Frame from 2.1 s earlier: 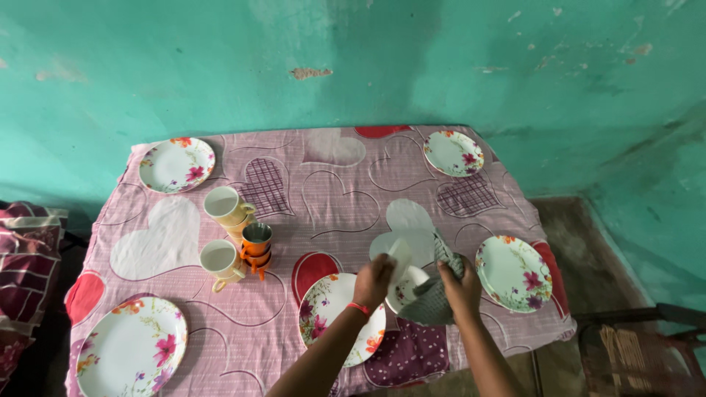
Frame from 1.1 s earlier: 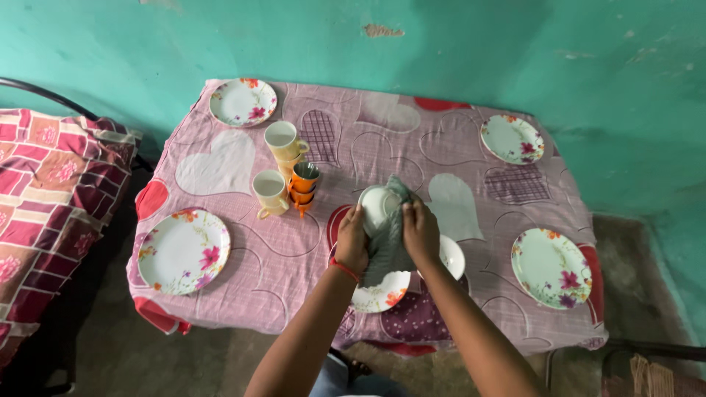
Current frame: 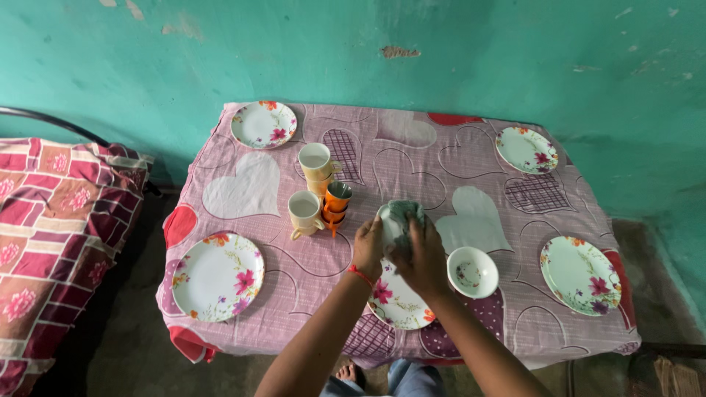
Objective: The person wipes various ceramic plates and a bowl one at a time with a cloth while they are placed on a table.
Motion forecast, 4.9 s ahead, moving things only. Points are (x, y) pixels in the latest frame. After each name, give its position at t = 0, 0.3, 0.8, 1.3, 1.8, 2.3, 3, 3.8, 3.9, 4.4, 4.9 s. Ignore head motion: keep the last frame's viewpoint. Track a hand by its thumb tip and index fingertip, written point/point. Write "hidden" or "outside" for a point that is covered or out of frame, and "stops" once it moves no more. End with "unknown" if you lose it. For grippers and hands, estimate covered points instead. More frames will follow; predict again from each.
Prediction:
white floral ceramic bowl: (393, 226) (400, 231) (396, 217) (381, 208) (395, 230) (395, 208) (387, 196) (381, 213) (387, 217) (389, 207) (389, 219)
gray-green wiping cloth: (404, 224) (413, 224) (419, 235) (386, 215) (391, 196) (422, 236) (416, 231) (383, 202) (393, 190) (426, 239) (413, 226)
left hand: (377, 217)/(387, 220) (380, 218)/(390, 220) (374, 203)/(382, 202) (361, 203)/(370, 199) (380, 211)/(388, 210) (366, 203)/(380, 199) (380, 205)/(380, 202) (366, 205)/(374, 195) (373, 203)/(383, 197) (359, 194)/(369, 198) (377, 203)/(380, 195)
right hand: (393, 246)/(410, 214) (412, 232)/(416, 211) (418, 212)/(421, 200) (392, 245)/(387, 221) (397, 214)/(393, 198) (426, 206)/(415, 202) (431, 209)/(414, 208) (394, 229)/(386, 205) (399, 212)/(394, 189) (407, 224)/(406, 207) (398, 222)/(404, 199)

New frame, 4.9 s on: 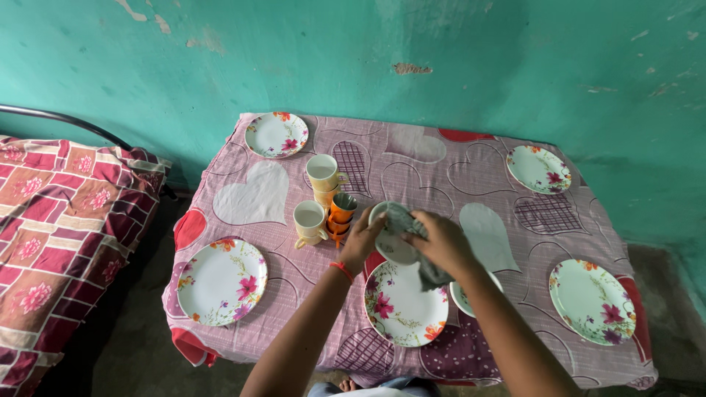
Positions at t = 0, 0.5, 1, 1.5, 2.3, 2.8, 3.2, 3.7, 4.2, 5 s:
white floral ceramic bowl: (394, 233) (401, 247) (399, 233) (389, 212) (384, 226) (379, 227) (377, 228) (383, 217) (376, 218) (384, 218)
gray-green wiping cloth: (417, 240) (405, 233) (406, 251) (404, 242) (409, 241) (376, 251) (378, 251) (392, 241) (378, 244) (383, 244)
left hand: (382, 216)/(386, 209) (390, 222)/(399, 216) (389, 218)/(392, 205) (385, 222)/(371, 194) (365, 217)/(373, 214) (367, 226)/(361, 212) (363, 222)/(364, 212) (364, 217)/(369, 209) (369, 226)/(362, 210) (374, 225)/(367, 201)
right hand: (402, 236)/(409, 214) (408, 244)/(404, 236) (406, 249)/(404, 241) (402, 249)/(402, 236) (409, 253)/(405, 242) (384, 268)/(386, 260) (393, 262)/(392, 250) (400, 256)/(401, 243) (385, 257)/(390, 254) (388, 262)/(389, 249)

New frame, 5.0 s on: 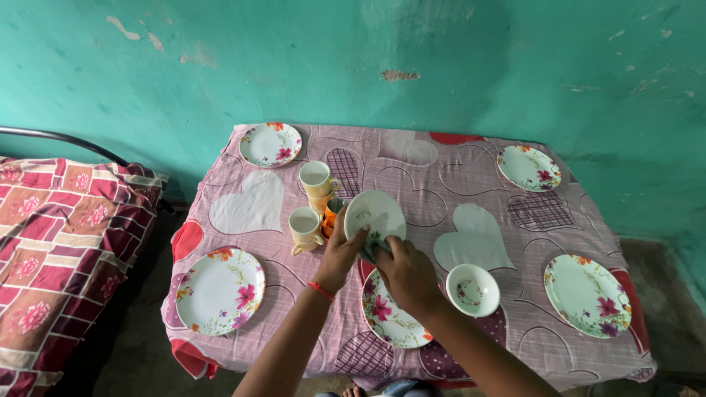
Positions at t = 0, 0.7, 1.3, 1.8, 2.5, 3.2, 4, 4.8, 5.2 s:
white floral ceramic bowl: (375, 222) (375, 220) (376, 218) (375, 225) (380, 234) (392, 240) (379, 250) (383, 248) (385, 243)
gray-green wiping cloth: (375, 247) (397, 236) (379, 244) (383, 246) (401, 252) (380, 254) (381, 242) (373, 270) (373, 258)
left hand: (365, 228)/(358, 205) (365, 227)/(359, 209) (363, 221)/(355, 206) (358, 221)/(363, 210) (372, 235)/(366, 222) (375, 230)/(376, 234) (366, 227)/(374, 227) (368, 236)/(370, 235) (365, 229)/(371, 232)
right hand: (381, 264)/(382, 252) (400, 250)/(400, 236) (385, 253)/(386, 245) (389, 260)/(386, 246) (399, 264)/(399, 248) (374, 266)/(374, 242) (396, 248)/(388, 231) (378, 295)/(370, 265) (364, 280)/(364, 250)

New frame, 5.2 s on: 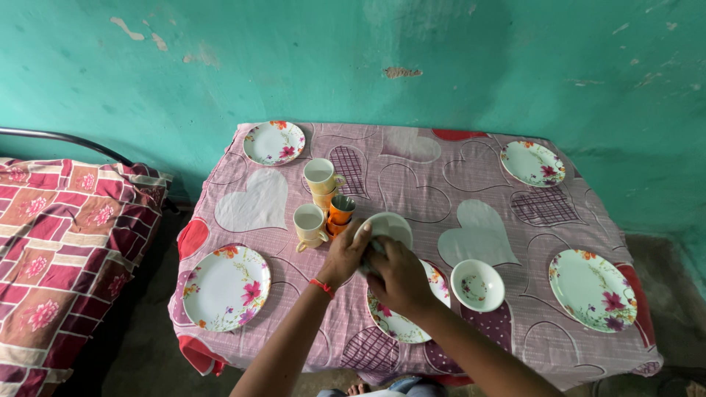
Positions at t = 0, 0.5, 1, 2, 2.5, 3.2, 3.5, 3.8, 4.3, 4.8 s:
white floral ceramic bowl: (387, 238) (376, 244) (385, 244) (383, 225) (373, 218) (378, 217) (377, 210) (387, 219) (376, 208) (373, 211)
gray-green wiping cloth: (375, 253) (374, 261) (425, 250) (411, 231) (414, 235) (382, 223) (396, 226) (418, 215) (411, 218) (403, 222)
left hand: (367, 224)/(373, 227) (358, 224)/(361, 230) (363, 230)/(370, 224) (367, 224)/(371, 221) (361, 223)/(362, 216) (362, 218)/(368, 206) (352, 208)/(362, 202) (365, 216)/(376, 211) (348, 208)/(358, 202) (347, 211)/(357, 204)
right hand: (366, 275)/(366, 245) (373, 286)/(378, 266) (410, 264)/(407, 246) (407, 215)/(407, 201) (426, 219)/(411, 212) (384, 241)/(380, 212) (393, 242)/(395, 214) (412, 219)/(417, 196) (404, 226)/(408, 200) (396, 234)/(401, 201)

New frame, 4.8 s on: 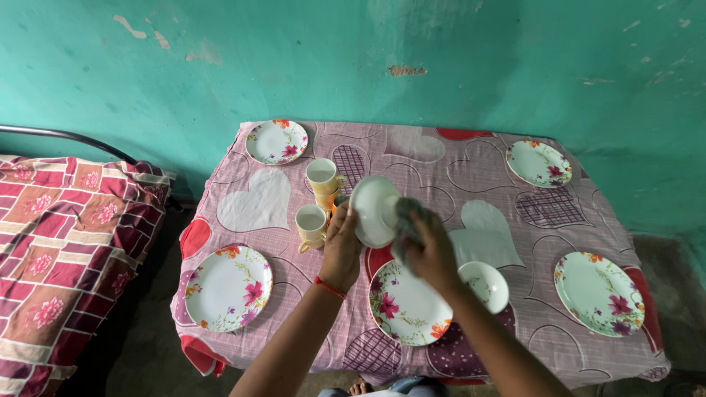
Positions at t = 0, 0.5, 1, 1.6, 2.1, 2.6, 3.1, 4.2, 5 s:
white floral ceramic bowl: (375, 212) (373, 217) (377, 229) (370, 239) (387, 254) (377, 257) (389, 251) (389, 244) (390, 258)
gray-green wiping cloth: (406, 224) (408, 235) (411, 241) (393, 266) (373, 269) (394, 254) (386, 262) (388, 251) (394, 252)
left hand: (349, 212)/(360, 205) (347, 217)/(359, 207) (351, 227)/(363, 217) (351, 227)/(357, 214) (368, 237)/(381, 230) (360, 233)/(370, 224) (365, 240)/(377, 226) (382, 242)/(384, 225) (381, 242)/(385, 228)
right hand: (398, 235)/(404, 203) (402, 222)/(405, 198) (404, 227)/(410, 207) (398, 278)/(391, 262) (373, 292)/(368, 279) (391, 260)/(399, 228) (380, 277)/(394, 240) (389, 256)/(386, 238) (389, 256)/(391, 237)

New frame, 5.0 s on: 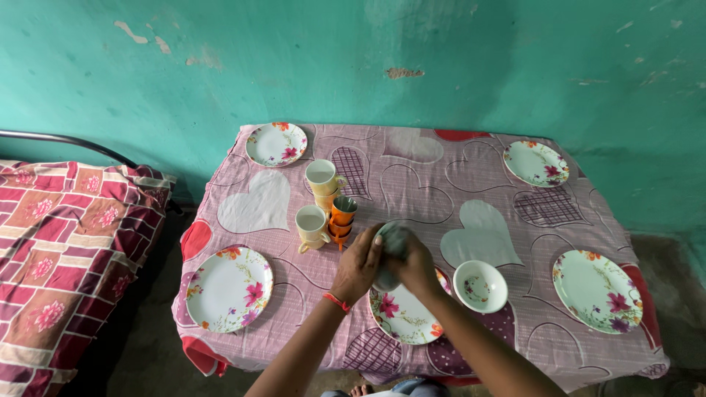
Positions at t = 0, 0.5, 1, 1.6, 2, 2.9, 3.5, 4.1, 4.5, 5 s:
white floral ceramic bowl: (387, 254) (385, 255) (369, 248) (380, 253) (387, 247) (386, 250) (380, 242) (368, 237) (377, 238) (375, 235)
gray-green wiping cloth: (392, 248) (394, 237) (369, 253) (384, 245) (382, 261) (383, 253) (379, 273) (369, 271) (378, 266) (377, 266)
left hand: (379, 237)/(382, 224) (372, 228)/(376, 216) (355, 234)/(357, 221) (369, 238)/(372, 222) (376, 244)/(378, 231) (372, 239)/(378, 225) (365, 236)/(371, 222) (346, 230)/(351, 218) (372, 249)/(357, 216) (363, 241)/(360, 223)
right hand: (387, 252)/(389, 234) (402, 228)/(393, 226) (370, 277)/(373, 235) (376, 256)/(380, 233) (380, 265)/(382, 242) (377, 276)/(371, 252) (388, 281)/(376, 263) (371, 291)/(367, 267) (382, 281)/(383, 263) (382, 286)/(380, 266)

